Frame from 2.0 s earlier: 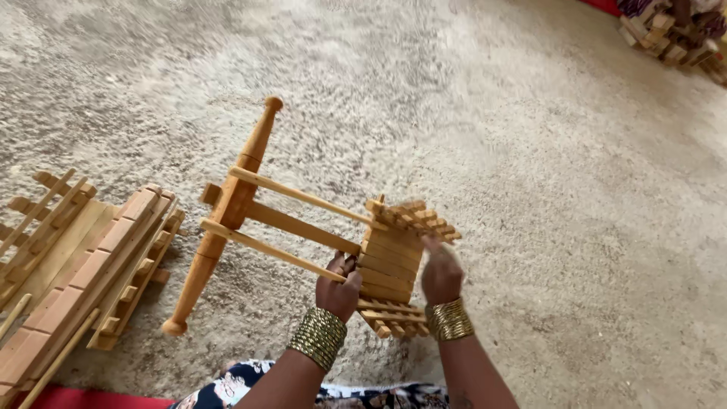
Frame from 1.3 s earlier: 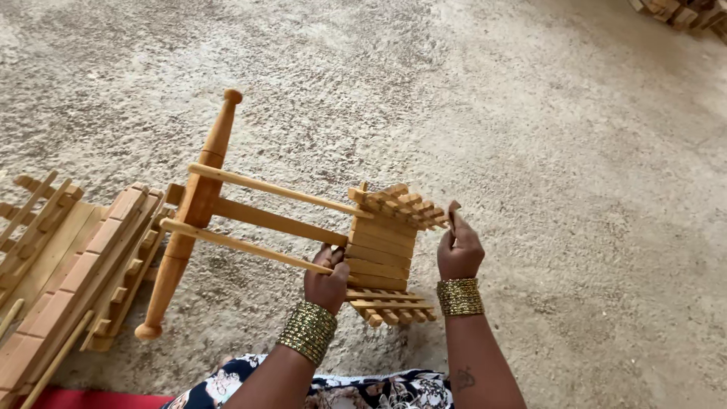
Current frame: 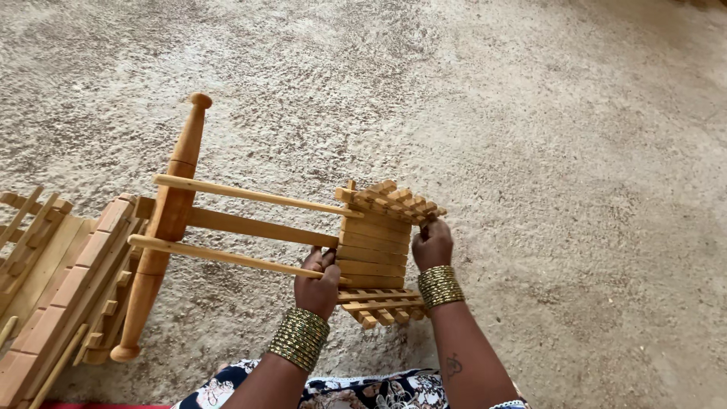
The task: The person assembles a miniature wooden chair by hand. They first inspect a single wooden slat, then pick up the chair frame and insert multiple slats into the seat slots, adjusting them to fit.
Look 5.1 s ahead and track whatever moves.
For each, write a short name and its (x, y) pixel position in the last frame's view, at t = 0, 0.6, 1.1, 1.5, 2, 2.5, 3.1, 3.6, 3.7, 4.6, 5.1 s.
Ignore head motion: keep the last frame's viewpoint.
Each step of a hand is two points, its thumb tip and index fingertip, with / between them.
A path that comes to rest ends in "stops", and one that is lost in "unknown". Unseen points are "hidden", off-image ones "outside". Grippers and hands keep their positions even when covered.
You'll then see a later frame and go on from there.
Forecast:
small piece of brown sandpaper: (428, 224) (437, 210) (417, 220) (403, 219) (427, 230) (374, 219) (415, 239) (426, 254) (417, 256) (401, 234) (379, 243)
left hand: (331, 269)/(325, 252) (338, 266)/(334, 251) (334, 267)/(328, 256) (331, 267)/(332, 260) (333, 266)/(326, 251) (334, 266)/(323, 244) (333, 267)/(330, 257) (334, 267)/(327, 245) (332, 266)/(325, 247) (343, 259)/(343, 259) (340, 260)/(336, 250)
right hand: (423, 232)/(424, 226) (432, 226)/(433, 199) (422, 227)/(414, 211) (402, 234)/(398, 226) (429, 243)/(427, 235) (375, 240)/(366, 220) (391, 242)/(384, 236) (422, 250)/(427, 238) (411, 250)/(423, 237) (409, 241)/(413, 223) (374, 261)/(385, 238)

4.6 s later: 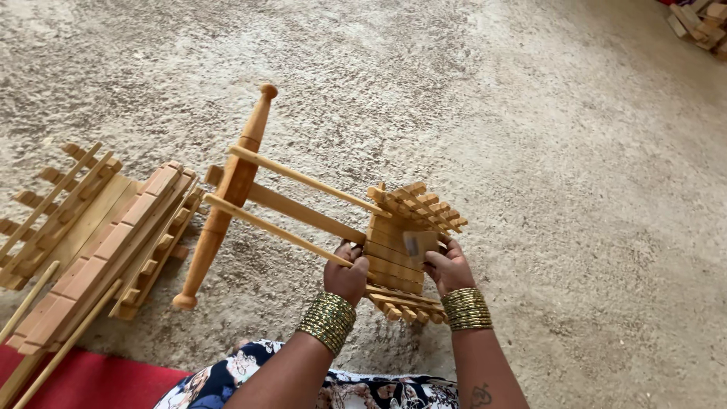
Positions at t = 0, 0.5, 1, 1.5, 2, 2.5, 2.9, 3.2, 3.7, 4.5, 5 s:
small piece of brown sandpaper: (420, 244) (398, 249) (418, 241) (399, 231) (411, 239) (394, 249) (410, 236) (365, 240) (387, 239) (405, 227) (411, 228)
left hand: (363, 260)/(362, 260) (360, 260)/(356, 249) (360, 259)/(351, 244) (363, 261)/(355, 245) (359, 263)/(350, 245) (358, 262)/(353, 252) (359, 262)/(351, 245) (363, 264)/(363, 250) (359, 263)/(352, 248) (364, 267)/(357, 244) (370, 269)/(371, 250)
right hand: (428, 252)/(434, 236) (391, 266)/(405, 246) (419, 249)/(417, 243) (397, 254)/(393, 236) (420, 244)/(418, 235) (392, 271)/(395, 242) (407, 251)/(401, 231) (366, 265)/(365, 244) (394, 257)/(383, 242) (407, 244)/(402, 226) (411, 234)/(411, 226)

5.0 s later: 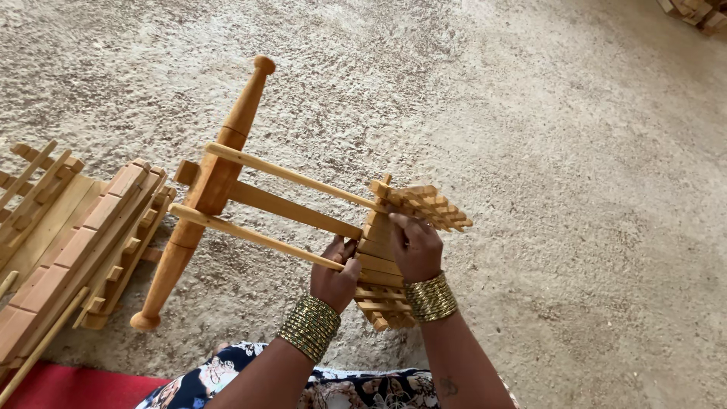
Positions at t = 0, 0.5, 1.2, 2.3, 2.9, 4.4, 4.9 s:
miniature wooden cart frame with slatted sides and turned yoke: (371, 236) (376, 235) (400, 223) (387, 221) (375, 216) (368, 230) (375, 233)
small piece of brown sandpaper: (396, 217) (402, 215) (337, 163) (341, 206) hidden hidden hidden
left hand: (356, 261)/(357, 241) (360, 260)/(360, 233) (385, 237)/(381, 213) (375, 233)/(359, 211) (371, 228)/(349, 208) (360, 237)/(357, 220) (353, 254)/(353, 218)
right hand: (397, 223)/(396, 216) (397, 222)/(399, 213) (354, 200)/(339, 163) (334, 223)/(332, 211) (340, 239)/(330, 230) (378, 280)/(357, 269) (396, 295)/(382, 285)

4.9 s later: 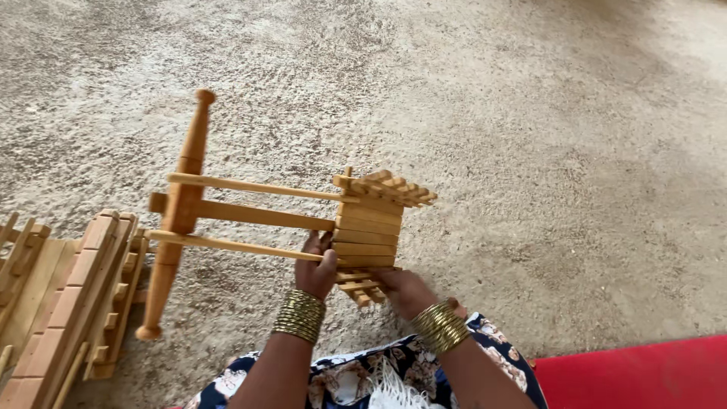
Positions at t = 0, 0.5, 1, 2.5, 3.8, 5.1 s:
miniature wooden cart frame with slatted sides and turned yoke: (345, 227) (333, 227) (323, 229) (300, 239) (299, 246) (295, 243)
small piece of brown sandpaper: hidden hidden hidden (396, 229) (407, 229) (379, 236)
left hand: (330, 252)/(322, 218) (315, 253)/(308, 219) (308, 253)/(310, 238) (286, 247)/(296, 250) (291, 257)/(297, 262) (283, 249)/(297, 249)
right hand: (378, 279)/(364, 273) (401, 281)/(387, 268) (377, 274)/(367, 280) (390, 252)/(383, 239) (399, 229)/(399, 232) (386, 237)/(377, 237)

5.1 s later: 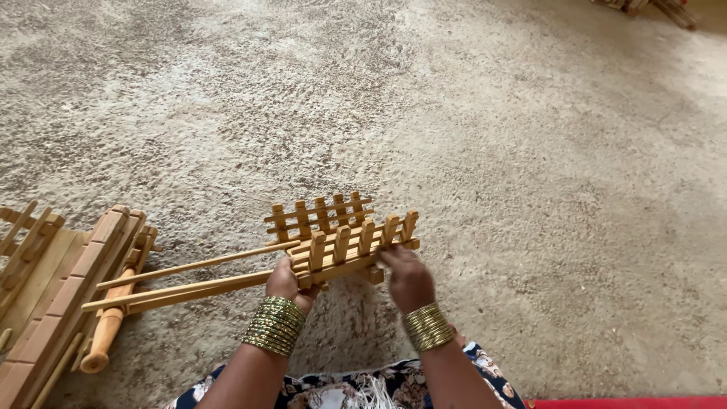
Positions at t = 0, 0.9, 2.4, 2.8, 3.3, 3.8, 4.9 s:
small piece of brown sandpaper: (386, 254) hidden (367, 268) (318, 287) (368, 271) (409, 254) (373, 274)
right hand: (393, 255)/(384, 255) (343, 283)/(351, 289) (359, 268)/(362, 272) (331, 286)/(328, 287) (372, 270)/(368, 274) (416, 257)/(404, 256) (380, 264)/(372, 267)

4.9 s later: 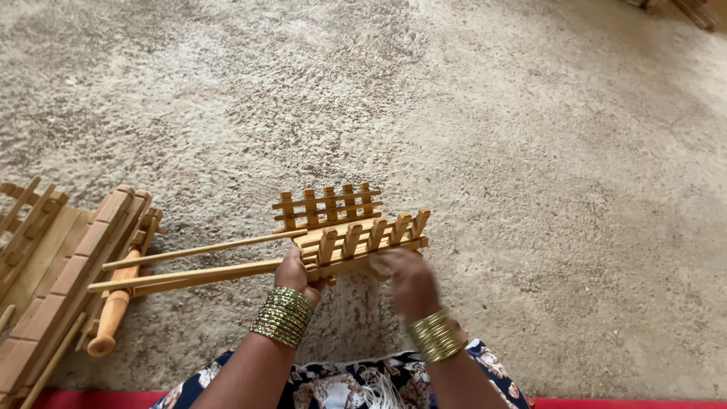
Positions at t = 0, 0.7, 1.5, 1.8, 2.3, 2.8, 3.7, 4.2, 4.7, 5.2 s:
miniature wooden cart frame with slatted sides and turned yoke: (309, 245) (303, 243) (332, 230) (342, 238) (331, 253) stops
small piece of brown sandpaper: (379, 265) (436, 237) (445, 236) (448, 227) (426, 255) (406, 257) (425, 251) (400, 249) (410, 263) (430, 253)
left hand: (298, 253)/(311, 255) (286, 248)/(304, 253) (319, 252)/(306, 231) (312, 259)/(312, 223) (310, 258)/(316, 251) (304, 257)/(308, 249) (307, 259)/(314, 251) (305, 257)/(312, 251) stops
right hand: (387, 255)/(378, 258) (436, 236)/(429, 236) (441, 232)/(438, 225) (450, 227)/(446, 220) (432, 270)/(419, 259) (404, 264)/(398, 260) (432, 260)/(424, 247) (402, 257)/(397, 248) (412, 268)/(405, 263) (429, 270)/(421, 267)

